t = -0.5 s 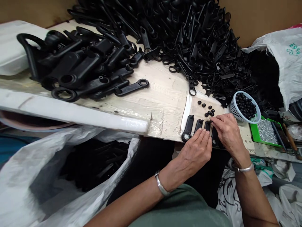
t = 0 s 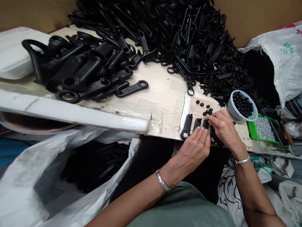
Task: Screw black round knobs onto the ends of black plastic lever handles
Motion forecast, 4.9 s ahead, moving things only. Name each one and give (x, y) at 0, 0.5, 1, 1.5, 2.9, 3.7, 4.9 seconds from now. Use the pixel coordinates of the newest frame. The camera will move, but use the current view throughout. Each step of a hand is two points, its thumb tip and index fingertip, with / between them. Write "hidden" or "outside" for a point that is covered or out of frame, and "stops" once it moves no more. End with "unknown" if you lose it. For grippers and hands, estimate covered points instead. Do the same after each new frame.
black round knob: hidden hidden hidden (222, 123) (198, 121) (201, 118) (201, 118)
black round knob: hidden hidden hidden hidden hidden (198, 102) (205, 113)
left hand: (206, 142)/(209, 134) (206, 142)/(209, 133) (199, 140)/(201, 133) (197, 139)/(200, 132) stops
right hand: (209, 120)/(204, 119) (219, 114)/(215, 115) (215, 114)/(214, 116) (222, 121)/(218, 120) (199, 119)/(201, 121) (201, 103)/(197, 100) (203, 117)/(203, 109)

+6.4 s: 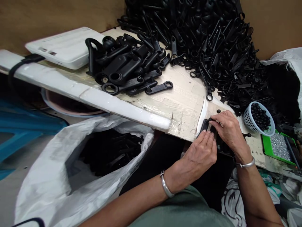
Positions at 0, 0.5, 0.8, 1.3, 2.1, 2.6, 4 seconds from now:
left hand: (211, 149)/(215, 137) (212, 150)/(215, 137) (213, 151)/(216, 137) (213, 151)/(216, 137) (212, 151)/(216, 138) (211, 148)/(215, 136) (215, 157)/(222, 151)
right hand: (211, 121)/(208, 119) (210, 120)/(208, 118) (212, 120)/(209, 119) (211, 120)/(209, 118) (211, 121)/(209, 119) (212, 122)/(209, 127) (243, 151)/(244, 144)

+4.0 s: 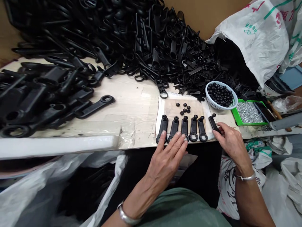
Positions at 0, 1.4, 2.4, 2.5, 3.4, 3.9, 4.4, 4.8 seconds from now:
bunch of small silver screws: hidden hidden (241, 114) (226, 125) (189, 164) (188, 166) (188, 164) (187, 163)
left hand: (184, 150)/(188, 142) (185, 164)/(202, 158) (198, 154)/(208, 157) (194, 149)/(206, 152) (186, 145)/(198, 148) stops
right hand: (214, 131)/(215, 124) (242, 117)/(239, 116) (239, 117)/(234, 115) (230, 126)/(224, 124) (200, 160)/(188, 157) (203, 163)/(192, 160) (216, 118)/(216, 117) (213, 116)/(211, 114)

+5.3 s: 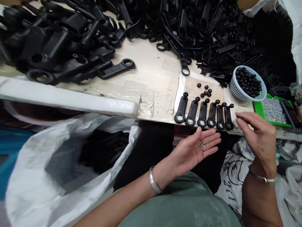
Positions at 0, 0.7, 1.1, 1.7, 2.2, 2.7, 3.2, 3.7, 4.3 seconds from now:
left hand: (200, 127)/(216, 131) (201, 127)/(217, 133) (200, 124)/(215, 130) (196, 122)/(215, 127) (193, 120)/(213, 125) (193, 121)/(214, 125) (195, 123)/(214, 128) (195, 123)/(213, 128) (193, 121)/(213, 125)
right hand: (235, 120)/(231, 115) (233, 108)/(230, 108) (227, 102)/(225, 102) (222, 134)/(214, 131) (206, 146)/(198, 144) (205, 149)/(198, 147) (225, 127)/(220, 126) (223, 98)/(220, 101) (223, 103)/(222, 103)

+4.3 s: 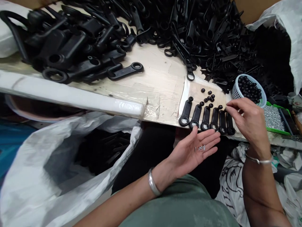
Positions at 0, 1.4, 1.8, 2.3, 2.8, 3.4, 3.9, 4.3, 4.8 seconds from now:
bunch of small silver screws: (201, 148) (196, 145) (196, 144) (196, 145) (196, 144) (195, 145) (192, 144) stops
left hand: (197, 125)/(216, 130) (192, 122)/(212, 127) (191, 122)/(211, 126) (191, 121)/(212, 126) (189, 121)/(212, 123) (188, 120)/(210, 123) (186, 120)/(208, 123) (186, 119)/(208, 122) (182, 117)/(206, 119)
right hand: (226, 109)/(225, 109) (218, 102)/(214, 102) (216, 103)/(212, 103) (213, 103)/(210, 103) (207, 141)/(198, 139) (210, 115)/(206, 115) (205, 101)/(204, 102) (211, 103)/(207, 103) (199, 142)/(191, 140)

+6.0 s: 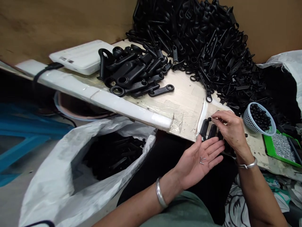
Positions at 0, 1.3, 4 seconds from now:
bunch of small silver screws: (202, 160) (236, 161) hidden
left hand: (200, 135)/(218, 138) (240, 141)/(254, 149) (236, 163)/(246, 159)
right hand: (214, 118)/(210, 118) (262, 178)/(255, 173) outside

